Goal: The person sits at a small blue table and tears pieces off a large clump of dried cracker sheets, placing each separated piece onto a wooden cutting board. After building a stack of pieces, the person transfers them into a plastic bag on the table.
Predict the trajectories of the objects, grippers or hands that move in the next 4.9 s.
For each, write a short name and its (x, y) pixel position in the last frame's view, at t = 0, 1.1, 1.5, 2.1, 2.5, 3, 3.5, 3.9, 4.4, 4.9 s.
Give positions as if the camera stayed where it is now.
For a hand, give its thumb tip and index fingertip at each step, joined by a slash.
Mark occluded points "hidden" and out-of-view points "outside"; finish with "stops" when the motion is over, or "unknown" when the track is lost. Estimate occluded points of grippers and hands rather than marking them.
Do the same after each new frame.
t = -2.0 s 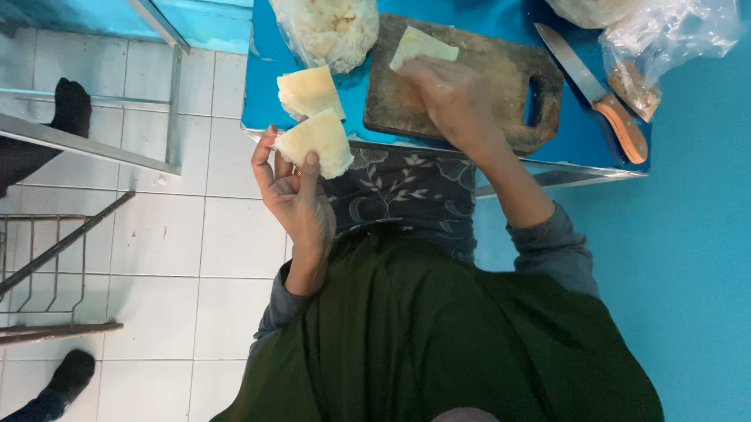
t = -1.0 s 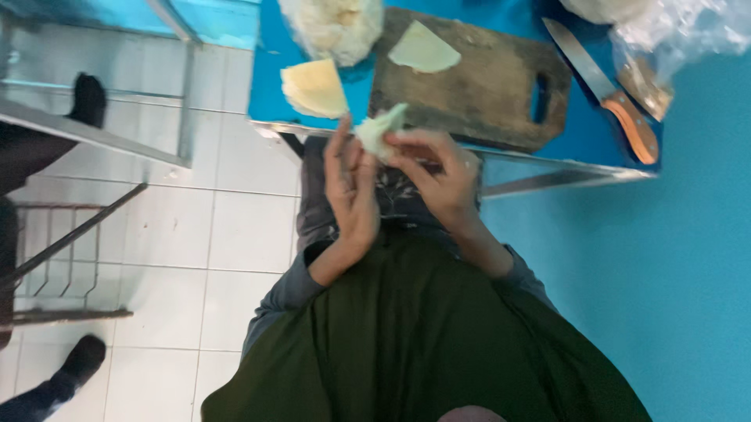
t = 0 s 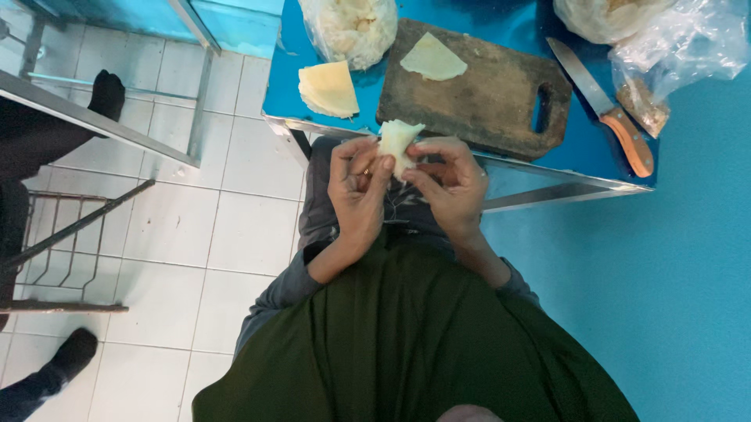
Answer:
small stack of pale wrapper sheets: (398, 143) (374, 143) (370, 143) (379, 147) (388, 153) (391, 131) (416, 150) (406, 147) (410, 151) (369, 151)
thin triangular wrapper sheet: hidden (469, 132) (487, 36) (426, 74) (423, 74) (434, 72) stops
thin triangular wrapper sheet: hidden hidden hidden hidden hidden hidden hidden hidden (438, 151) (488, 100)
left hand: (387, 164)/(368, 144) (361, 149)/(345, 120) (357, 147)/(338, 121) (366, 149)/(349, 126) (373, 154)/(359, 132) (371, 144)/(360, 115) (406, 167)/(385, 131) (405, 167)/(372, 128) (396, 157)/(375, 122) (355, 149)/(340, 126)
right hand: (408, 172)/(423, 147) (489, 135)/(488, 115) (474, 64)/(485, 53) (434, 92)/(436, 77) (435, 92)/(439, 68) (417, 144)/(436, 126) (421, 174)/(434, 157) (424, 163)/(440, 135) (450, 148)/(461, 125) (499, 108)/(519, 81)

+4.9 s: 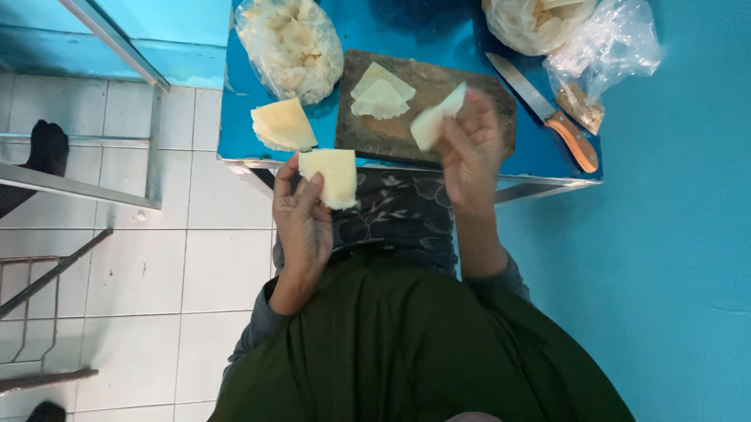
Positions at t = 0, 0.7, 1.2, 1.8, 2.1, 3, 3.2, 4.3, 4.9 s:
small stack of pale wrapper sheets: (330, 177) (340, 177) (339, 175) (365, 167) (370, 170) (373, 164) (373, 168) (324, 183) (373, 190)
thin triangular wrapper sheet: (435, 118) (373, 115) stops
thin triangular wrapper sheet: hidden hidden hidden hidden hidden hidden hidden (370, 132) (379, 120)
left hand: (315, 178)/(297, 156) (327, 178)/(308, 155) (328, 178)/(307, 155) (362, 183)/(335, 156) (372, 187)/(339, 156) (365, 169)/(335, 141) (363, 173)/(334, 145) (308, 180)/(286, 160) (353, 188)/(357, 175)
right hand: (448, 124)/(462, 96) (392, 137)/(382, 114) (411, 134)/(412, 115) (386, 177)/(396, 160) (392, 180)/(403, 160) (404, 159)/(416, 137) (406, 165)/(411, 142) (381, 141)/(376, 127) (396, 141)/(397, 132)

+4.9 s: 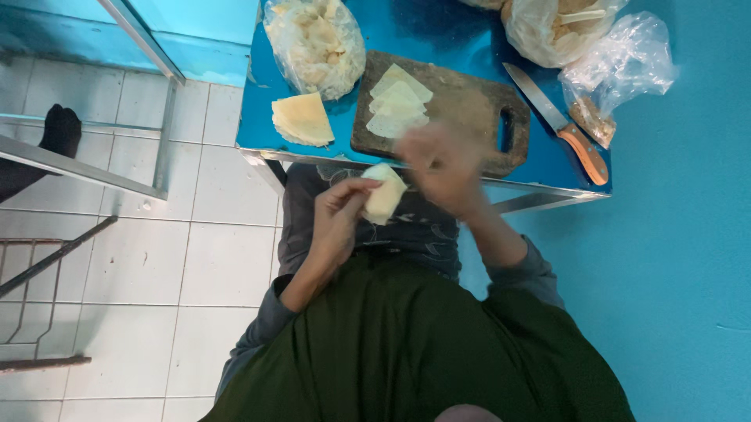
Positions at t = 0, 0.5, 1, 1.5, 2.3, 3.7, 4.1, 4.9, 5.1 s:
small stack of pale wrapper sheets: (383, 192) (360, 192) (362, 199) (368, 199) (368, 198) (373, 200) (376, 199) (375, 193) (368, 159)
thin triangular wrapper sheet: (399, 79) (399, 79) (399, 79) (399, 79) (386, 71) (390, 66) (397, 66) stops
left hand: (363, 189)/(368, 177) (322, 184)/(349, 180) (343, 195)/(349, 188) (351, 194)/(359, 190) (353, 195)/(361, 190) (359, 195)/(366, 191) (360, 195)/(368, 190) (358, 190)/(366, 182) (344, 167)/(353, 150)
right hand: (411, 144)/(413, 135) (413, 91)/(412, 71) (396, 76)/(391, 58) (395, 61)/(393, 41) (403, 80)/(396, 66) (399, 94)/(390, 69) (407, 80)/(398, 60) (408, 79)/(403, 58) (421, 92)/(424, 68)

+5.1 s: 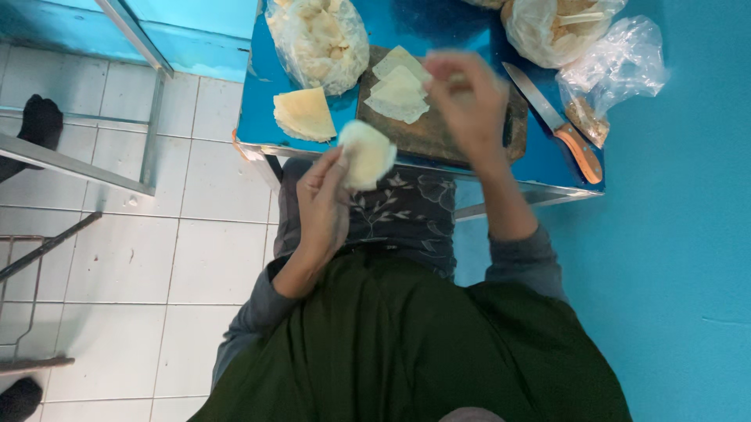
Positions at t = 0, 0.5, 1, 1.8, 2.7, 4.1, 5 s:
small stack of pale wrapper sheets: (366, 155) (374, 145) (372, 158) (362, 160) (392, 154) (388, 169) (338, 132)
thin triangular wrapper sheet: hidden (384, 135) (425, 126) (386, 121) (394, 121) stops
left hand: (342, 163)/(351, 146) (325, 147)/(360, 136) (322, 154)/(359, 144) (321, 159)/(349, 141) (391, 177)/(353, 128) (381, 166)/(386, 156) (333, 137)/(336, 129)
right hand: (421, 89)/(425, 65) (384, 180)/(384, 158) (435, 117)/(441, 100) (399, 135)/(403, 113) (412, 171)/(417, 158) (405, 166)/(422, 143) (386, 105)/(398, 52)

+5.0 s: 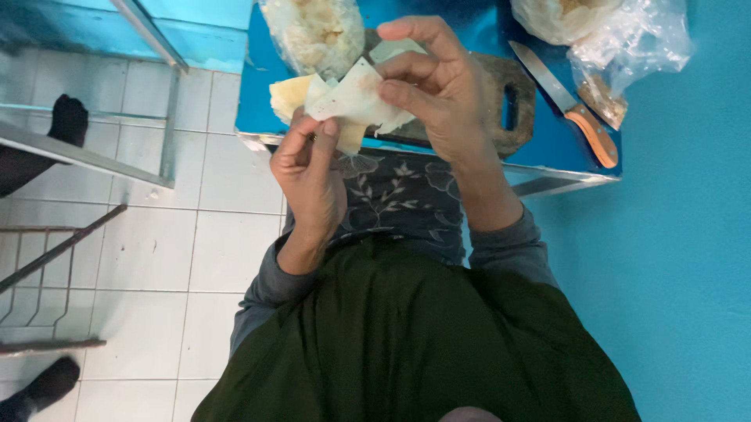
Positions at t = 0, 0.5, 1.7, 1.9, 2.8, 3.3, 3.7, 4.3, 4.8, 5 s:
small stack of pale wrapper sheets: (337, 120) (298, 115) (326, 172) (331, 171) (392, 126) (386, 136) (361, 147) (338, 160) stops
thin triangular wrapper sheet: (361, 98) (323, 78) (465, 69) (462, 65) (470, 67) stops
thin triangular wrapper sheet: hidden hidden hidden hidden hidden (405, 134) (458, 127) (446, 87) (455, 94) (459, 96)
left hand: (332, 125)/(335, 117) (288, 122)/(288, 103) (311, 172)/(319, 157) (317, 171)/(324, 153) (384, 156)/(352, 104) (391, 159)/(344, 112) (353, 154)/(323, 120) (331, 164)/(303, 134) (332, 170)/(307, 139) (331, 171)/(306, 141)
right hand: (383, 90)/(393, 34) (361, 57)/outside (476, 64)/(488, 27) (464, 76)/(466, 44) (394, 153)/(418, 124) (410, 148)/(422, 123) (478, 132)/(473, 107) (472, 85)/(464, 78) (478, 94)/(463, 82) (489, 102)/(474, 85)

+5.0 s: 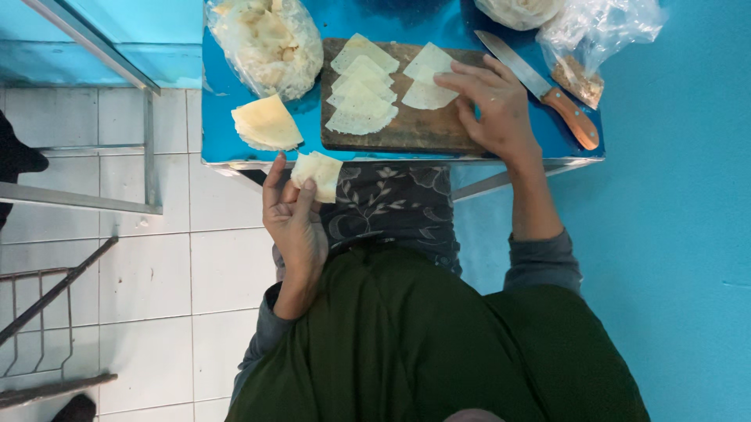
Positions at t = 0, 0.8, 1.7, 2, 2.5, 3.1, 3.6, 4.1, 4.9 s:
small stack of pale wrapper sheets: (318, 176) (371, 143) (350, 161) (343, 164) (368, 148) (400, 175) (384, 182) (365, 195) (369, 204)
thin triangular wrapper sheet: hidden hidden (495, 99) (437, 104) (443, 98) (426, 150) (442, 160) (433, 87) (429, 102)
left hand: (310, 183)/(281, 156) (346, 171)/(327, 127) (335, 169)/(323, 143) (327, 172)/(315, 148) (348, 161)/(352, 145) (385, 171)/(388, 166) (368, 173)/(371, 169) (350, 188)/(355, 186) (357, 198)/(362, 197)
right hand: (461, 93)/(443, 78) (372, 165)/(385, 143) (504, 96)/(520, 76) (449, 109)/(445, 103) (471, 85)/(481, 61) (436, 142)/(444, 112) (449, 146)/(444, 119) (441, 91)/(437, 83) (441, 115)/(444, 94)

